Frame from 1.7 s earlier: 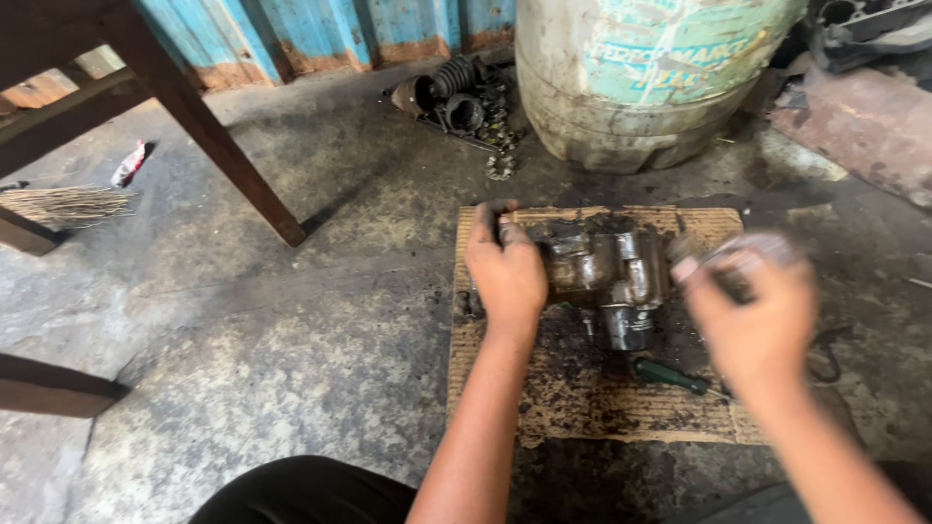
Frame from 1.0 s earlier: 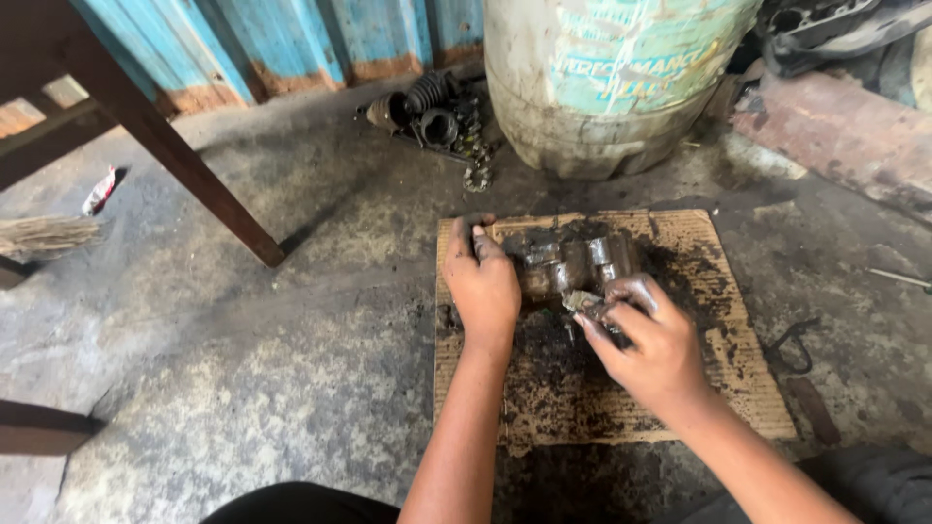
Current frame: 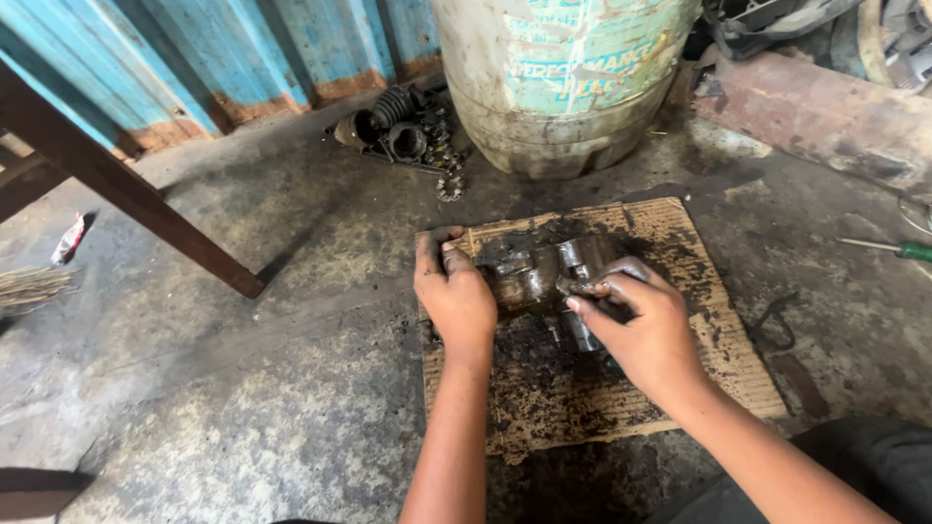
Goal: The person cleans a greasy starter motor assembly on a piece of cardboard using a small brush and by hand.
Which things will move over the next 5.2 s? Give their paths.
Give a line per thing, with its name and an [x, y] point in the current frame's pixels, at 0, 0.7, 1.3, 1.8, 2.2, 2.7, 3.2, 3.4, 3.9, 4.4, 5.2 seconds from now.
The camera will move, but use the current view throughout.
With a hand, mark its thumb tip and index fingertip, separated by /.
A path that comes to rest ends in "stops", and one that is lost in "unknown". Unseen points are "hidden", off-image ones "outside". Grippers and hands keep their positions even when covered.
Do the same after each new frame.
small flat metal brush: [596, 300] [593, 283] [592, 288] [596, 288] [593, 279] [597, 295] [586, 299] [582, 314] [595, 300] [620, 295] [820, 214]
left hand: [447, 250]/[459, 237] [456, 252]/[459, 234] [461, 250]/[464, 233] [465, 260]/[468, 234] [472, 266]/[481, 230] [471, 259]/[485, 239] [467, 254]/[477, 236] stops
right hand: [576, 309]/[592, 305] [566, 287]/[586, 296] [568, 293]/[587, 293] [573, 293]/[589, 289] [571, 281]/[586, 282] [575, 297]/[588, 294] [573, 301]/[579, 290] [565, 329]/[574, 319] [573, 316]/[587, 289] [610, 304]/[615, 288] [785, 217]/[814, 195]

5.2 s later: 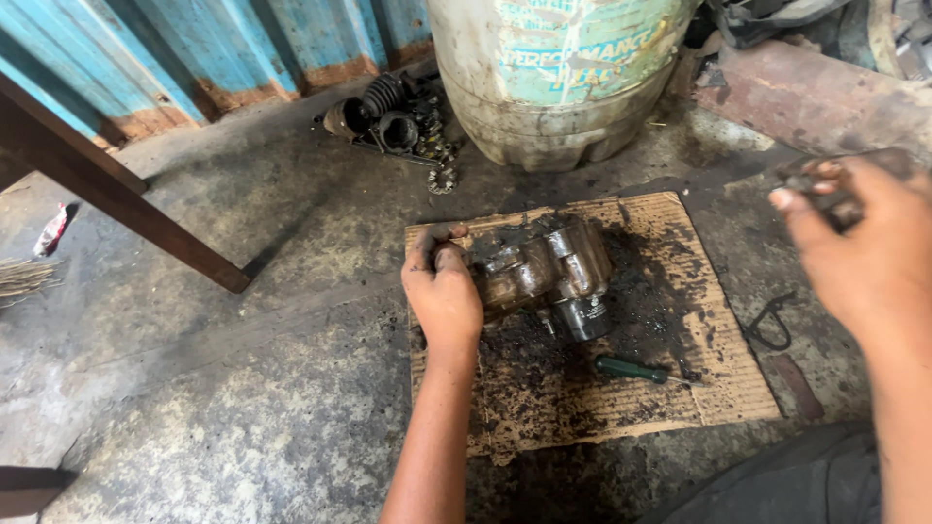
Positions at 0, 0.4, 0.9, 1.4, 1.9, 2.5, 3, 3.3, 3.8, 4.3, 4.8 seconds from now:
small flat metal brush: [818, 202] [788, 221] [773, 216] [764, 226] [762, 214] [709, 260] [683, 278] [679, 284] [642, 271] [614, 249] [612, 248]
right hand: [781, 205]/[813, 182] [756, 217]/[800, 188] [742, 227]/[780, 193] [740, 234]/[756, 191] [739, 219]/[785, 164] [717, 211]/[675, 215] [677, 235]/[638, 237] [661, 244]/[636, 247] [620, 280]/[634, 262] [596, 262]/[612, 241] [594, 261]/[609, 246]

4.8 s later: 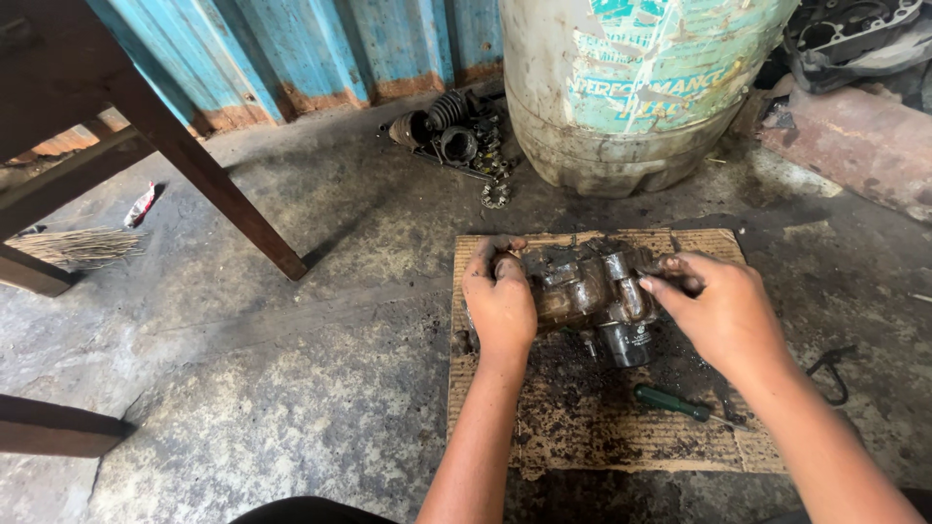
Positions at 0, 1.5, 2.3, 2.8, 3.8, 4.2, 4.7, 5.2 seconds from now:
small flat metal brush: [670, 278] [680, 311] [684, 315] [670, 333] [615, 329] [623, 325] [619, 314] [699, 300]
left hand: [504, 264]/[520, 248] [501, 269]/[511, 253] [503, 270]/[512, 253] [506, 267]/[515, 251] [521, 269]/[545, 243] [520, 270]/[542, 247] [522, 277]/[540, 250] [506, 275]/[523, 254]
right hand: [650, 289]/[667, 276] [656, 312]/[668, 294] [659, 306]/[674, 290] [645, 345]/[651, 339] [613, 347]/[612, 333] [617, 339]/[621, 328] [612, 329]/[616, 316] [662, 301]/[689, 275]

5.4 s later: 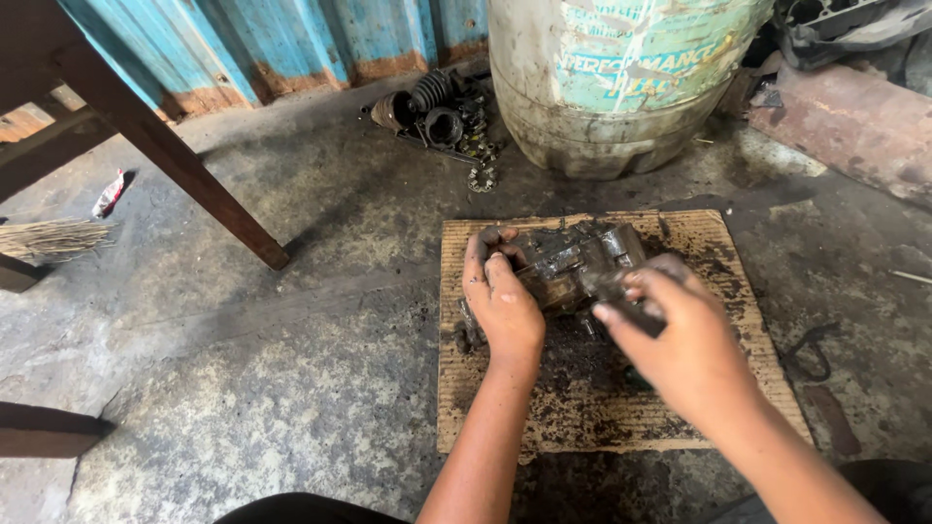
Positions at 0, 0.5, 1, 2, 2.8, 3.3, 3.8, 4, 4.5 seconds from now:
small flat metal brush: [623, 303] [591, 292] [803, 238] hidden [650, 314] [645, 313] [643, 327] [629, 332] [623, 343]
left hand: [497, 258]/[512, 236] [501, 262]/[520, 244] [501, 254]/[513, 236] [492, 258]/[498, 227] [478, 257]/[470, 212] [518, 247]/[520, 248] [533, 235]/[544, 223] [521, 240]/[525, 194] [541, 216]/[534, 203]
right hand: [597, 322]/[611, 307] [578, 309]/[596, 295] [763, 210]/[779, 221] [614, 198]/[601, 193] [658, 324]/[662, 312] [651, 327]/[657, 315] [642, 347]/[647, 334] [634, 352]/[634, 339] [629, 360]/[628, 346]

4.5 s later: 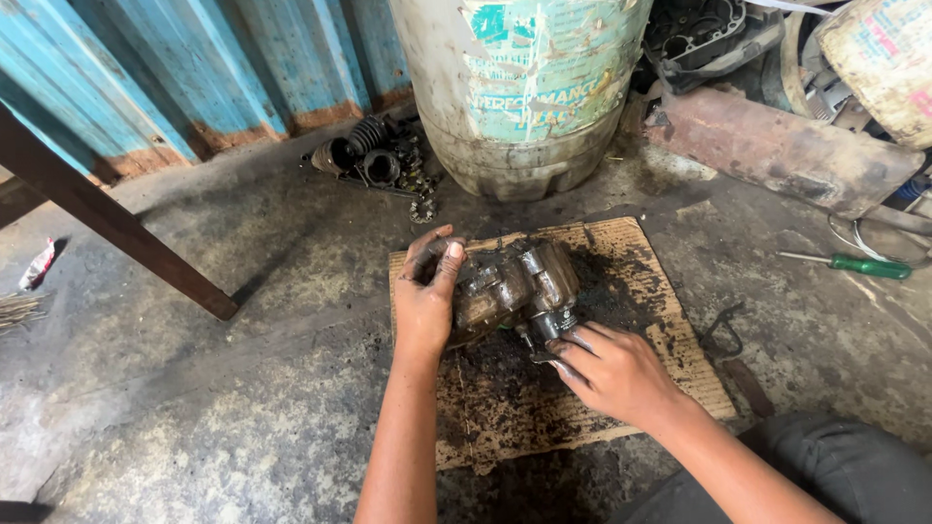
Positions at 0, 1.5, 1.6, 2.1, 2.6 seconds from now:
small flat metal brush: [556, 352] [529, 284] [517, 294] [535, 267] [534, 267]
left hand: [460, 246]/[455, 235] [434, 244]/[455, 257] stops
right hand: [563, 367]/[561, 355] [537, 274]/[546, 277] [532, 282]/[539, 281] [547, 269]/[556, 267] [545, 275]/[550, 265]

